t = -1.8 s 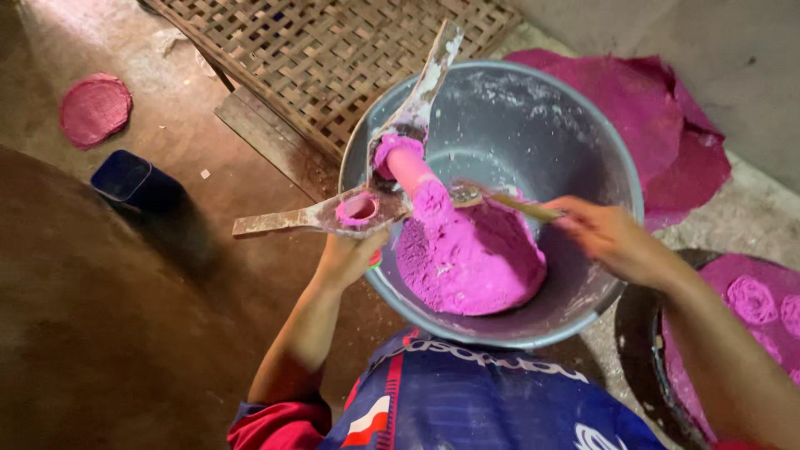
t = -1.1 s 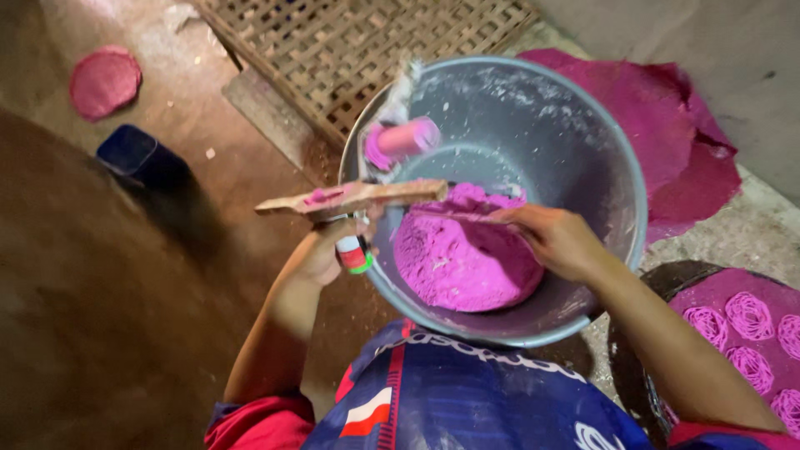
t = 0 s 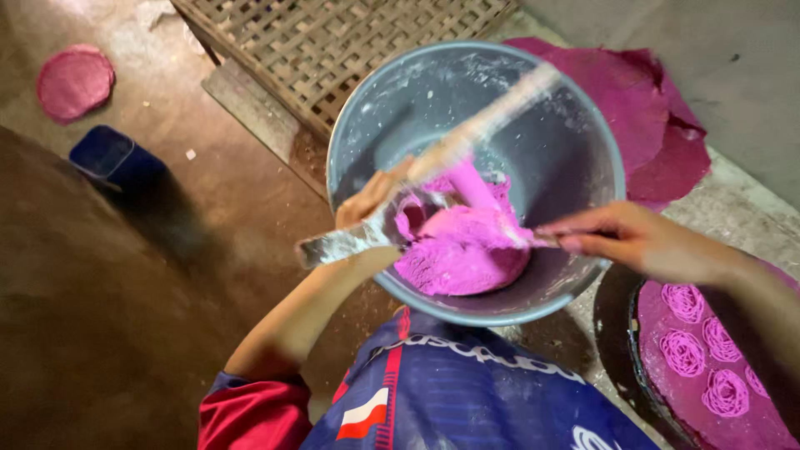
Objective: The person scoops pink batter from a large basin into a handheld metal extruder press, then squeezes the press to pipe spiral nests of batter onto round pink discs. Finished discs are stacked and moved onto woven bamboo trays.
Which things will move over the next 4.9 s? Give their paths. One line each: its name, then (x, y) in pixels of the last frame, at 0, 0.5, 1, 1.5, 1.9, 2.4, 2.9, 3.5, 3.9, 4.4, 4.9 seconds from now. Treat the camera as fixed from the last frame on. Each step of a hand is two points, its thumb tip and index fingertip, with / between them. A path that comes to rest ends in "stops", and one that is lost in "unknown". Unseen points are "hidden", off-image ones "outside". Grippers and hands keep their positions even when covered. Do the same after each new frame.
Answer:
handheld extruder press: (412, 206) (399, 196) (412, 196) (401, 162) (406, 145) (388, 126) (642, 343) outside outside outside outside
flat bamboo spatula stick: (531, 239) (485, 208) (465, 209) (411, 138) (460, 165) (423, 234) stops
left hand: (421, 212)/(416, 165) (419, 218)/(417, 174) (421, 210)/(418, 150) (412, 166)/(404, 142) (417, 167)/(407, 135) (401, 164)/(405, 146) (575, 352)/(587, 320) outside (794, 319)/outside (768, 295)/(785, 313) (768, 298)/outside
right hand: (552, 246)/(529, 230) (576, 237)/(551, 213) (546, 236)/(531, 218) (484, 211)/(460, 160) (483, 203)/(478, 174) (463, 218)/(474, 164) (692, 405)/outside outside outside outside outside

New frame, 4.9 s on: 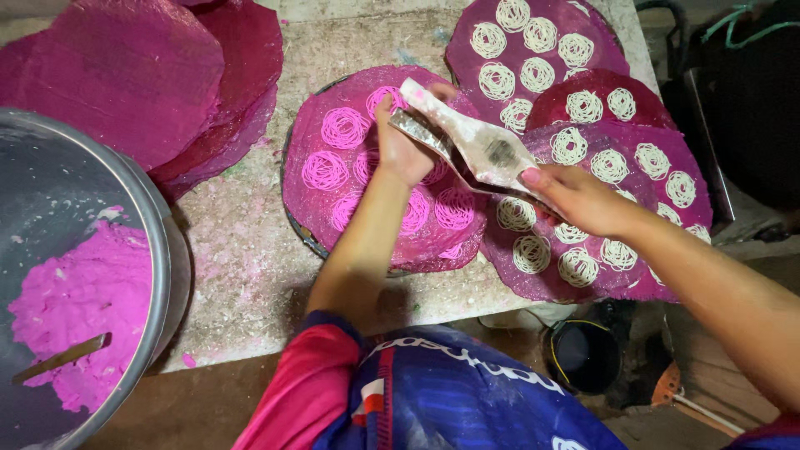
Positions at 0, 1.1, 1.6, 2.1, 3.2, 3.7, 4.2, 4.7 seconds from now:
handheld extruder press: (485, 156) (190, 111) (175, 145) stops
pink disc with pink batter spirals: (378, 165) (378, 165) (378, 165) (383, 169) (332, 187) (340, 187) (350, 181) (351, 180)
round woven bamboo tray: (310, 238) (310, 238) (310, 238) (338, 250) (291, 273) (292, 274) (292, 261) (298, 264)
left hand: (400, 96)/(430, 95) (244, 309)/(240, 289) (271, 283)/(277, 260) (297, 203)/(301, 180) (237, 231)/(238, 212) (247, 238)/(240, 205) (249, 222)/(240, 196) (260, 191)/(248, 171)
right hand: (529, 171)/(526, 200) (208, 152)/(234, 125) (342, 133)/(348, 102) (479, 126)/(475, 117) (423, 160)/(428, 153) (427, 152)/(436, 151) (439, 149)/(442, 147) (434, 150)/(439, 147)

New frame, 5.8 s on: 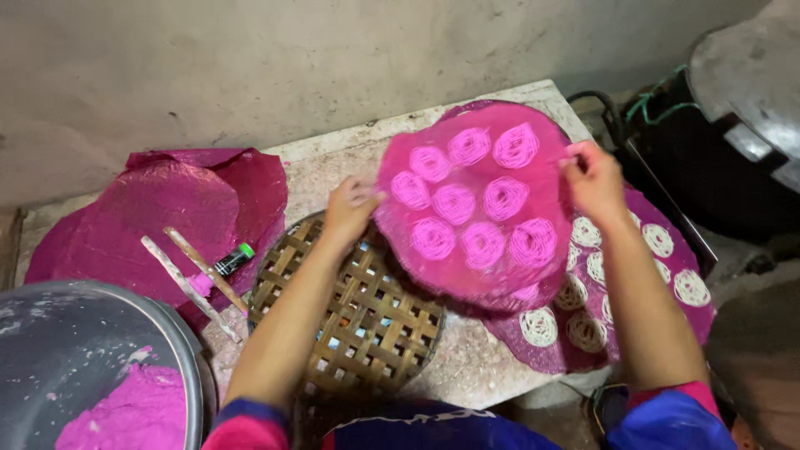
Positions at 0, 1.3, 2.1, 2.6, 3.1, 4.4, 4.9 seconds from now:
pink disc with pink batter spirals: (475, 202) (432, 175) stops
pink mesh disc: (156, 225) (156, 225) (156, 225) (156, 225) (156, 225) (342, 288) (325, 328)
left hand: (387, 194)/(378, 178) (262, 378)/(245, 360) outside outside outside outside (328, 373)/(314, 354)
right hand: (559, 162)/(560, 156) (455, 311)/(442, 283) (329, 437)/(319, 428) (299, 323)/(290, 317) (217, 203)/(218, 205) (404, 358)/(384, 342) (290, 318)/(271, 296)

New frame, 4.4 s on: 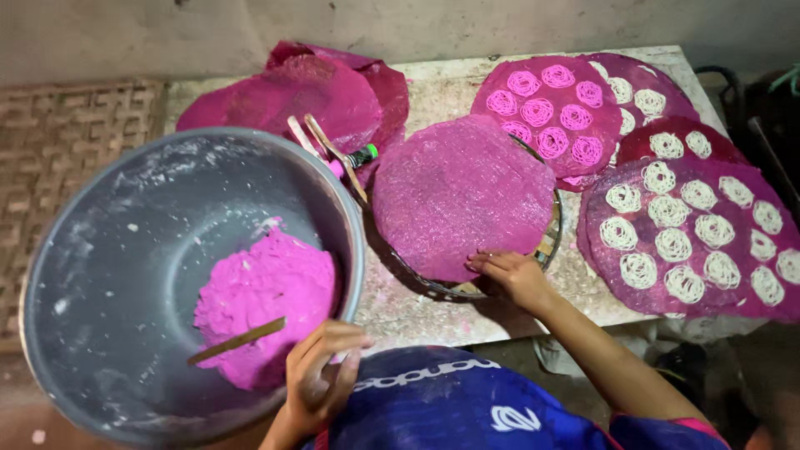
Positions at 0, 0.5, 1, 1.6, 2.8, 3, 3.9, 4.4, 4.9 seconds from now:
handheld extruder press: (338, 162) (338, 162) (333, 159) (488, 213) (477, 211) (473, 211) (446, 187) (430, 187) (437, 175)
pink mesh disc: (462, 198) (483, 208) (484, 202) stops
left hand: (354, 349)/(363, 340) (422, 279)/(405, 264) (436, 264)/(418, 251) (373, 205)/(409, 176) (375, 185)/(399, 195) (390, 188)/(427, 187) (352, 155)/(372, 169) (343, 155)/(357, 174) (354, 145)/(370, 149)
right hand: (491, 282)/(474, 264) (413, 213)/(399, 190) (303, 179)/(349, 113) (546, 217)/(534, 258) (516, 216)/(536, 234) (510, 216)/(527, 236) (481, 185)/(490, 200) (464, 183)/(464, 190) (470, 173)/(481, 186)

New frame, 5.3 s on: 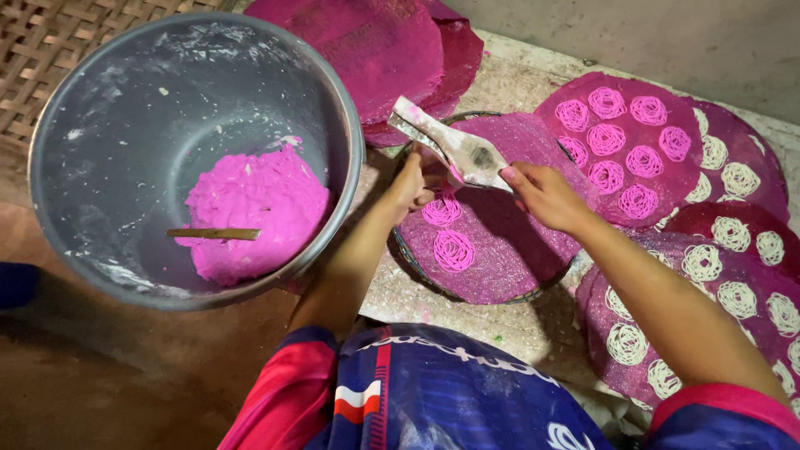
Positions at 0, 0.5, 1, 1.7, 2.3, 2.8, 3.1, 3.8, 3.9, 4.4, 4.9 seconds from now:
handheld extruder press: (468, 157) (452, 147) (283, 345) (205, 188) (144, 206) (167, 192) (149, 172) (144, 149) (123, 151) (117, 150) (115, 152)
flat bamboo spatula stick: (214, 234) (214, 234) (214, 234) (214, 234) (293, 191) (188, 147) (265, 175) (288, 191) (294, 203) (228, 172) (186, 206)
left hand: (418, 144)/(442, 151) (408, 202)/(398, 161) (291, 348)/(299, 335) (213, 224)/(223, 215) (156, 250)/(157, 225) (171, 239)/(184, 219) (181, 221)/(188, 197) (194, 176)/(197, 164) (163, 158)/(117, 132) (157, 162)/(56, 120) (118, 137)/(26, 108)
right hand: (505, 171)/(510, 191) (492, 188)/(492, 179) (336, 335)/(363, 298) (261, 131)/(233, 100) (339, 183)/(337, 187) (305, 168)/(253, 137) (307, 192)/(286, 174) (313, 196)/(297, 176) (311, 197)/(291, 181) (303, 205)/(271, 176) (248, 219)/(223, 198)

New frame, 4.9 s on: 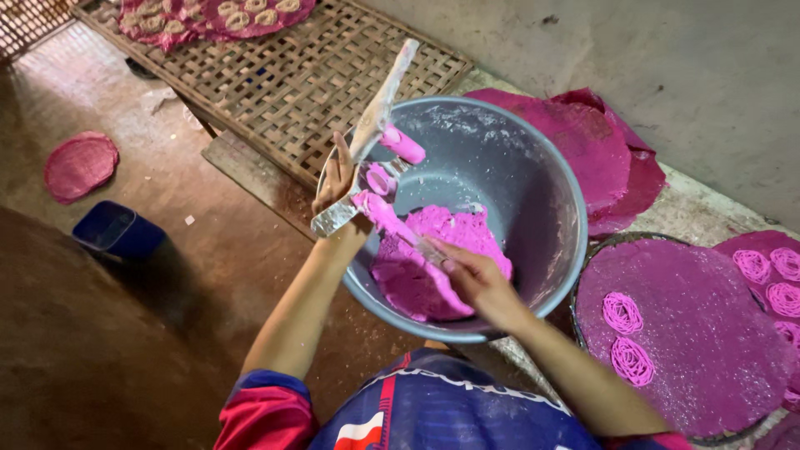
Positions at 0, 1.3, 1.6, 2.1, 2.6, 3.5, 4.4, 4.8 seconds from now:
handheld extruder press: (371, 179) (365, 199) (387, 223) (393, 232) (389, 227) (381, 183) (623, 343) (745, 386)
flat bamboo spatula stick: (410, 238) (447, 301) (483, 247) (455, 238) (445, 226) (420, 193) (419, 275) (419, 275)
left hand: (372, 167)/(343, 133) (376, 209)/(348, 162) (389, 225)/(378, 176) (411, 255)/(410, 210) (407, 236)/(401, 183) (388, 194)/(369, 157) (601, 367)/(598, 335) (723, 433)/(754, 393)
right hand: (447, 263)/(431, 239) (472, 308)/(459, 298) (519, 259)/(499, 247) (525, 257)/(514, 246) (516, 251)/(502, 237) (447, 225)/(438, 200) (786, 400)/(798, 321) outside

